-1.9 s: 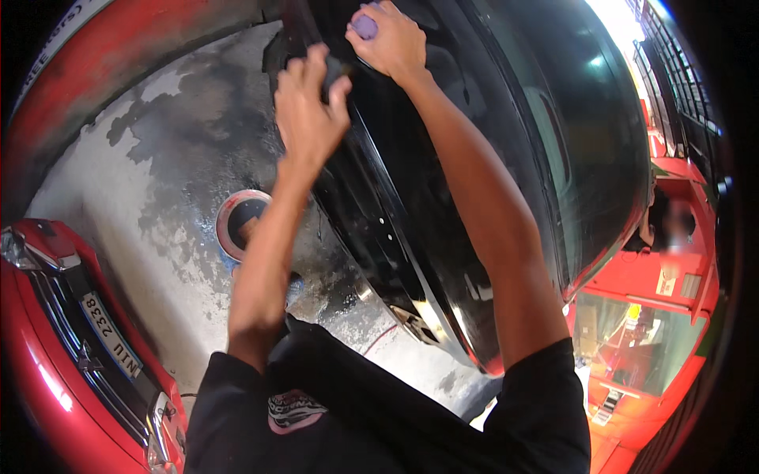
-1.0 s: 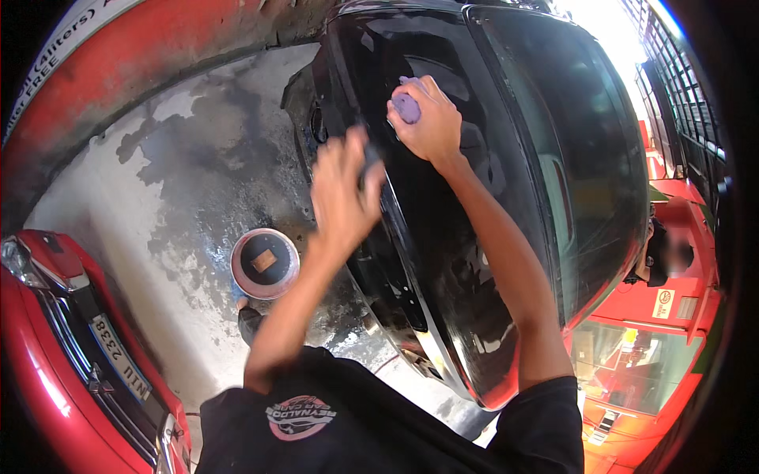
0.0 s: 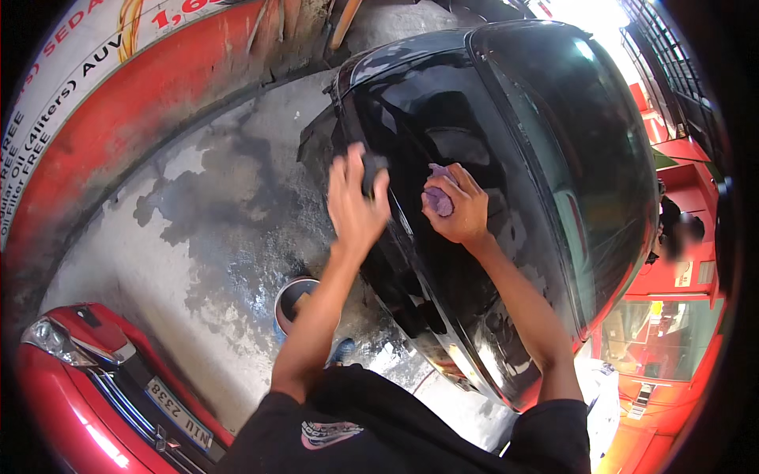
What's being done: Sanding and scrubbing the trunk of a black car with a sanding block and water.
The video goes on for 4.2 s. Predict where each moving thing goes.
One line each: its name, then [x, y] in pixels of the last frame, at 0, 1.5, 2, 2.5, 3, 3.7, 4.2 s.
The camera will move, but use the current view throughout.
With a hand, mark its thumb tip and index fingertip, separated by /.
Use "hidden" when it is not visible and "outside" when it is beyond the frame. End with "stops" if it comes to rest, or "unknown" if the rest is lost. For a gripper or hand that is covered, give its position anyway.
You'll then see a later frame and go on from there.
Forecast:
black sanding block: [372, 173] [356, 204] [382, 247] [350, 203] [315, 142] [351, 195] [318, 120]
gray sandpaper sheet with yellow backing: [374, 175] [357, 205] [383, 249] [351, 205] [316, 143] [353, 197] [319, 117]
left hand: [377, 166]/[355, 138] [370, 195]/[344, 177] [384, 228]/[356, 209] [361, 184]/[334, 169] [338, 153]/[314, 144] [359, 181]/[333, 163] [339, 132]/[314, 120]

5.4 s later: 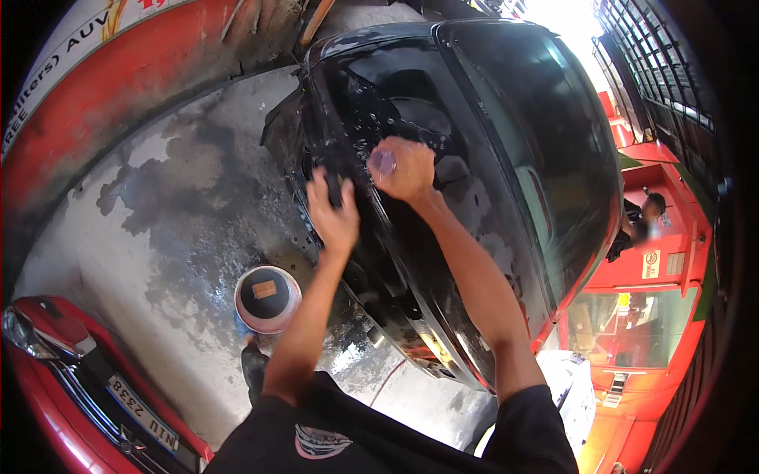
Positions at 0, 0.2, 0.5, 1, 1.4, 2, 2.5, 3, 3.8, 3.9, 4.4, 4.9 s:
black sanding block: [333, 191] [314, 168] [327, 204] [302, 186] [319, 204] [390, 296] [405, 308] [388, 283] [225, 411] [221, 414] [216, 417] [233, 423]
gray sandpaper sheet with yellow backing: [334, 192] [315, 170] [328, 205] [305, 185] [321, 205] [391, 297] [405, 310] [389, 284] [230, 415] [225, 418] [219, 421] [237, 427]
purple cloth: [382, 162] [372, 203] [367, 188] [350, 173] [346, 167] [366, 174] [368, 175] [373, 167] [354, 191] [352, 193] [315, 135] [378, 266]
left hand: [340, 175]/[314, 160] [334, 168]/[308, 156] [339, 193]/[309, 182] [332, 194]/[308, 181] [352, 211]/[327, 200] [397, 283]/[376, 268] [405, 294]/[388, 280] [390, 269]/[370, 254] [214, 398]/[208, 399] [212, 400]/[204, 400] [207, 406]/[198, 406] [224, 410]/[213, 408]
right hand: [368, 160]/[376, 153] [363, 199]/[374, 192] [353, 182]/[371, 184] [342, 173]/[357, 171] [341, 168]/[355, 163] [352, 173]/[366, 168] [358, 174]/[366, 163] [358, 177]/[359, 146] [375, 251]/[374, 233] [356, 223]/[352, 202] [315, 158]/[316, 144] [391, 294]/[382, 269]

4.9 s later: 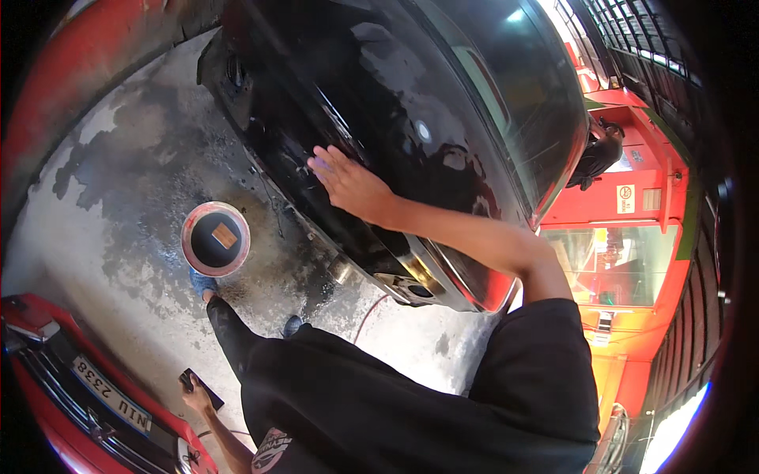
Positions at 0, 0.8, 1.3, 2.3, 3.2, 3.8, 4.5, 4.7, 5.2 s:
black sanding block: [202, 390] [255, 414] [195, 379] [108, 300] [93, 245] [103, 255] [91, 223] [78, 224] [77, 239]
gray sandpaper sheet with yellow backing: [206, 393] [260, 418] [200, 384] [109, 307] [92, 252] [104, 265] [92, 229] [78, 230] [77, 245]
purple cloth: [318, 165] [385, 238] [427, 285] [335, 133] [492, 278] [493, 208] [366, 23] outside outside
left hand: [190, 374]/[180, 376] [247, 403]/[241, 403] [188, 370]/[177, 370] [110, 276]/[106, 274] [112, 208]/[106, 205] [107, 229]/[101, 227] [97, 199]/[92, 198] [82, 203]/[78, 202] [82, 216]/[77, 216]
right hand: [336, 196]/[323, 167] [454, 310]/[444, 304] [424, 275]/[437, 265] [338, 126]/[366, 118] [496, 269]/[495, 278] [488, 205]/[502, 200] [359, 25]/[370, 13] outside outside

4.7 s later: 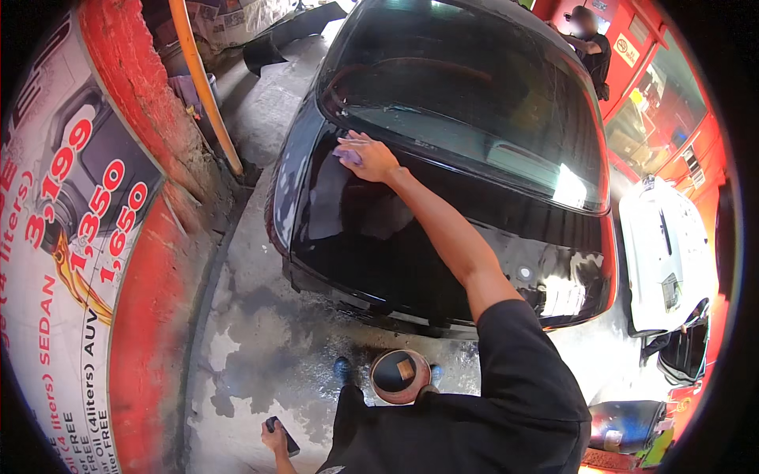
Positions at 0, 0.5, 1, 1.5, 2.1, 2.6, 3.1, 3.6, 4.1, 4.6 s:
black sanding block: [283, 436] [289, 444] [284, 420] [308, 381] [372, 389] [360, 378] [370, 385] [358, 380] [359, 367] [362, 365]
gray sandpaper sheet with yellow backing: [287, 440] [293, 447] [286, 426] [305, 390] [369, 391] [359, 381] [370, 387] [358, 382] [357, 371] [361, 369]
purple cloth: [349, 154] [301, 224] [391, 346] [402, 332] [375, 404] [372, 401] [382, 413] [366, 405] [368, 380] [366, 382]
left hand: [276, 422]/[270, 423] [281, 428]/[275, 430] [289, 404]/[283, 402] [326, 371]/[319, 361] [389, 379]/[381, 388] [372, 382]/[360, 371] [376, 390]/[363, 377] [371, 383]/[361, 376] [374, 370]/[367, 366] [376, 368]/[375, 359]
right hand: [342, 162]/[338, 151] [294, 236]/[290, 228] [380, 349]/[384, 350] [406, 328]/[399, 334] [393, 385]/[378, 385] [383, 387]/[381, 392] [381, 393]/[379, 395] [373, 395]/[371, 396] [370, 375]/[365, 380] [375, 370]/[378, 376]

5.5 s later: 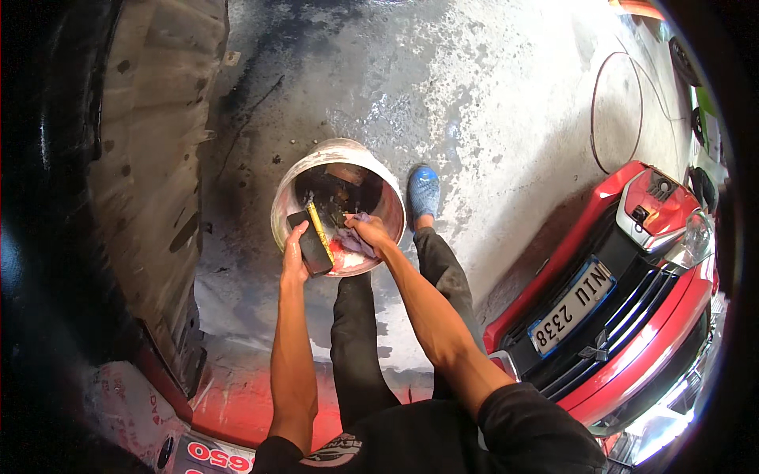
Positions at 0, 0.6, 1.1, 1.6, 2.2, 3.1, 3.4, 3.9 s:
black sanding block: [311, 242] [311, 244] [313, 244] [312, 262] [298, 383] outside hidden hidden
gray sandpaper sheet with yellow backing: [319, 233] [322, 225] [329, 223] [337, 238] [335, 335] outside hidden hidden
purple cloth: [357, 241] [353, 225] [344, 215] [364, 232] [418, 320] outside outside hidden
left hand: [302, 222]/[310, 223] [306, 225]/[307, 223] [303, 223]/[311, 226] [309, 241]/[320, 237] [256, 351]/[283, 332] unknown
right hand: [340, 221]/[342, 218] [334, 223]/[337, 215] [323, 224]/[336, 226] [344, 241]/[341, 208] [383, 348]/[384, 325] unknown

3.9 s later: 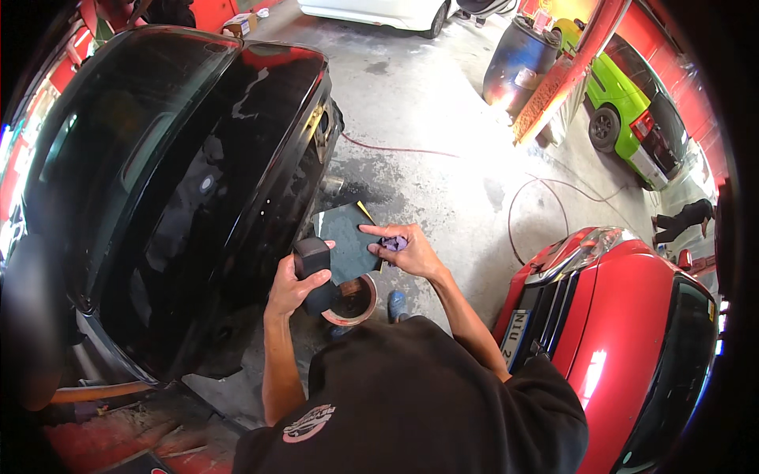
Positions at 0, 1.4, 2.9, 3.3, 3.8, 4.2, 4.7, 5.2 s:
black sanding block: [314, 270] [298, 274] [308, 262] [307, 266] [296, 283] [303, 278] [306, 263] [319, 266]
gray sandpaper sheet with yellow backing: [349, 241] [350, 249] [325, 249] [319, 247] [310, 262] [319, 289] [320, 292] [336, 273]
purple cloth: [393, 243] [396, 232] [374, 248] [370, 260] [363, 278] [356, 283] [352, 272] [366, 271]
left hand: [331, 277]/[328, 249] [322, 278]/[302, 240] [328, 261]/[300, 246] [321, 269]/[294, 249] [321, 295]/[295, 250] [308, 325]/[289, 237] [294, 282]/[282, 237] [313, 279]/[299, 238]
right hand: [370, 251]/[360, 229] [373, 236]/[371, 226] [348, 246]/[363, 249] [341, 260]/[356, 261] [332, 295]/[318, 251] [324, 300]/[315, 244] [323, 291]/[314, 243] [337, 289]/[328, 245]

